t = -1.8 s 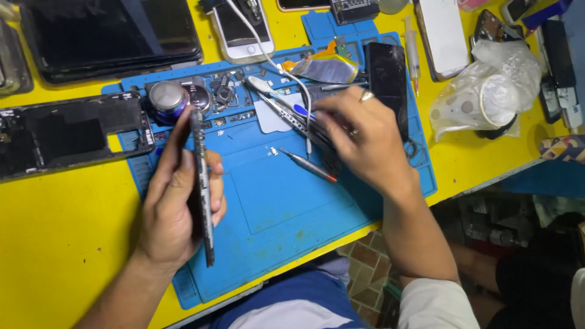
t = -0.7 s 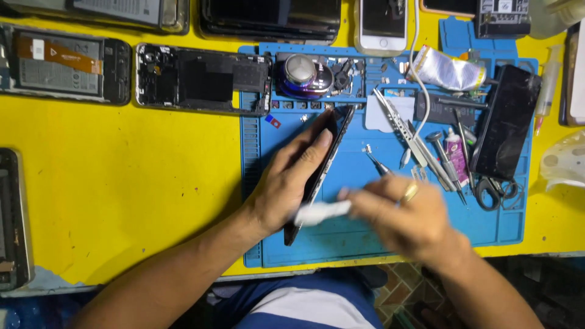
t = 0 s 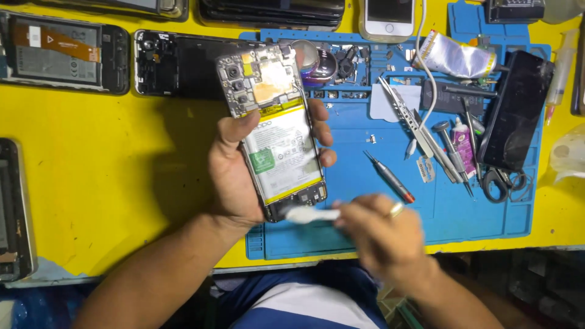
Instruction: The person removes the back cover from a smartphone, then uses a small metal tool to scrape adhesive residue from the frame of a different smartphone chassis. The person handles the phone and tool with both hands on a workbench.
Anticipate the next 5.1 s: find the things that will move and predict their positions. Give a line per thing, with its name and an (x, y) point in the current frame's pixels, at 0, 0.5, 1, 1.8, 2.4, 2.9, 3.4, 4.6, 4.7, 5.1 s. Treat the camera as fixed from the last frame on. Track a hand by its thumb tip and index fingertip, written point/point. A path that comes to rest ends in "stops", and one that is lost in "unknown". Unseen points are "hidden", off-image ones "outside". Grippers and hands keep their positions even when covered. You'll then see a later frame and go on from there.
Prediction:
opened Oppo phone chassis with battery: (272, 134) (306, 158) (325, 175) (301, 151) (300, 154) (300, 153) (297, 149) (258, 129) (260, 128) (266, 135)
white and blue toothbrush: (333, 215) (377, 196) (434, 119) (431, 124) stops
silver precision screwdriver with red cap: (391, 179) (391, 179) (391, 179) (391, 179) (391, 179) (390, 182) (355, 186) (427, 110) stops
left hand: (256, 116)/(309, 96) (297, 139)/(353, 97) (309, 146)/(370, 134) (275, 104)/(331, 96) (286, 111)/(333, 135) (289, 116)/(330, 131) (287, 112)/(327, 127) (253, 126)/(268, 45) (252, 125)/(272, 46) (261, 123)/(286, 53)
right hand: (341, 218)/(336, 207) (385, 204)/(394, 187) (449, 127)/(452, 114) (362, 209)/(361, 190) (338, 206)/(336, 200) (333, 208)/(337, 197) (341, 205)/(346, 192) (332, 185)/(331, 182) (335, 184)/(333, 184) (341, 195)/(335, 199)

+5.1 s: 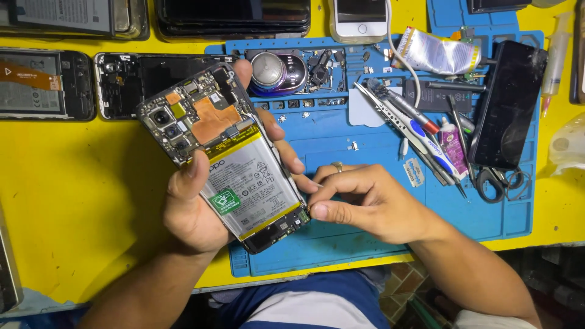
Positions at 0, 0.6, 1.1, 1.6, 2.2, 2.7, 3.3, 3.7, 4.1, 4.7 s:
opened Oppo phone chassis with battery: (227, 158) (301, 161) (308, 162) (291, 169) (223, 171) (272, 196) (293, 214) (282, 221) stops
phone display panel with gold backing: hidden hidden (331, 158) (347, 158) (386, 131) (467, 93) (422, 118) (413, 121) (398, 150) (384, 147)
left hand: (203, 157)/(241, 69) (304, 161)/(289, 106) (337, 200)/(288, 94) (315, 207)/(289, 97) (189, 193)/(250, 96) (293, 222)/(282, 114) (312, 248)/(320, 184) unknown
right hand: (316, 212)/(311, 216) (333, 191)/(298, 173) (317, 228)/(304, 138) (335, 214)/(329, 129) (402, 142)/(372, 119) (495, 104)/(481, 74) (444, 122)/(422, 111) (435, 129)/(406, 100) (415, 148)/(400, 138) (395, 142)/(385, 123)

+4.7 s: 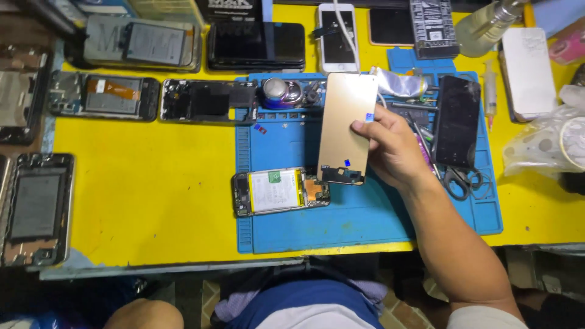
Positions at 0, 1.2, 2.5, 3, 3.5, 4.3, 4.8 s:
opened Oppo phone chassis with battery: (281, 191) (281, 191) (281, 191) (295, 190) (294, 186) (199, 92) (190, 100)
phone display panel with gold backing: (347, 129) (397, 68) hidden hidden hidden hidden hidden
left hand: outside (298, 141)/(285, 153) (271, 115)/(253, 136) (288, 219)/(290, 179) (292, 218)/(300, 161) (33, 77)/(73, 41) outside/(11, 60)
right hand: (354, 124)/(347, 113) (403, 92)/(421, 58) (445, 144)/(455, 174) (392, 276)/(396, 304) (357, 220)/(354, 231) (227, 143)/(218, 88) (218, 126)/(199, 85)

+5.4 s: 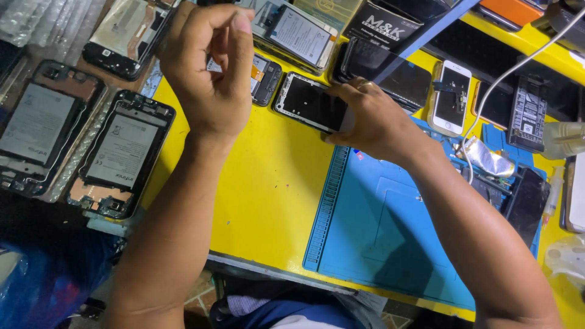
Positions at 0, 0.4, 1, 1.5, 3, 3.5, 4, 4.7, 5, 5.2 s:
opened Oppo phone chassis with battery: (320, 106) (321, 103) (323, 104) (343, 108) (359, 110) (396, 235) (396, 240) (390, 243) (389, 239) (387, 238)
slim metal scraper knife: hidden hidden hidden hidden hidden hidden (474, 226) (500, 255) (456, 274) (403, 282)
left hand: (239, 20)/(250, 21) (244, 23)/(253, 22) (250, 24)/(259, 24) (323, 89)/(332, 74) (347, 143)/(386, 92) (394, 253)/(419, 258) (402, 263)/(413, 266) (375, 264)/(412, 263) (354, 287)/(390, 240) (358, 289)/(386, 240)
right hand: (327, 142)/(328, 87) (328, 136)/(323, 83) (329, 140)/(331, 84) (453, 154)/(430, 180) (526, 175)/(512, 211) (524, 218)/(520, 223) (477, 233)/(480, 223) (511, 273)/(503, 248) (462, 282)/(458, 275) (411, 293)/(400, 279)

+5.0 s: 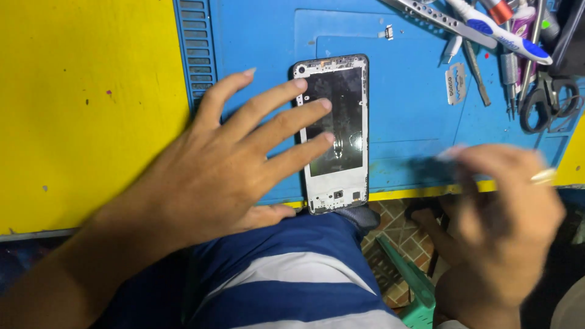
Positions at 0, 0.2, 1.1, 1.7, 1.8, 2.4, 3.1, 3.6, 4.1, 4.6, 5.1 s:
slim metal scraper knife: (454, 155) (363, 195) (358, 205) (349, 201) (348, 200) (357, 210) (355, 203) (355, 202) (354, 189) (356, 181) (356, 191)
left hand: (288, 219)/(328, 140) (300, 215)/(326, 138) (218, 290)/(178, 285) (303, 218)/(336, 139) (305, 216)/(334, 139) (303, 210)/(332, 138) (304, 207)/(332, 137) (304, 211)/(333, 138) (304, 211)/(333, 137) (306, 209)/(332, 124) (311, 214)/(332, 126)
right hand: (463, 165)/(457, 157) (374, 209)/(358, 191) (363, 216)/(343, 202) (339, 211)/(333, 198) (339, 212)/(333, 198) (336, 208)/(331, 199) (333, 202)/(330, 192) (333, 197)/(330, 187) (331, 188)/(329, 177) (328, 182)/(329, 170) (328, 190)/(328, 177)

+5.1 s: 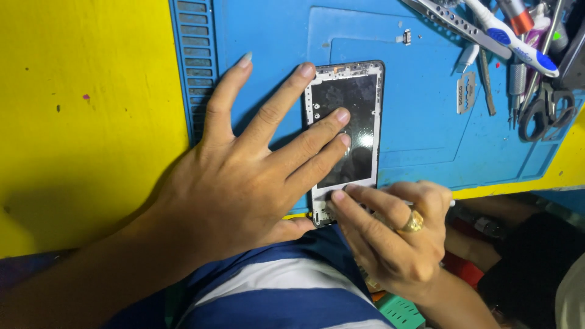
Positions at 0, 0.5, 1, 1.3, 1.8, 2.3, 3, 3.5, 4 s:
slim metal scraper knife: (367, 207) (366, 199) (366, 186) (368, 184) (373, 180) (368, 183) (382, 171) (382, 173) (379, 178)
left hand: (315, 227)/(343, 137) (312, 228)/(345, 136) (311, 228)/(347, 136) (308, 225)/(355, 132) (310, 226)/(358, 130) (310, 232)/(360, 128) stops
right hand: (336, 204)/(337, 192) (337, 200)/(338, 187) (338, 189)/(339, 175) (337, 185)/(338, 173) (338, 178)/(338, 167) (338, 179)/(338, 165) (340, 166)/(338, 156) stops

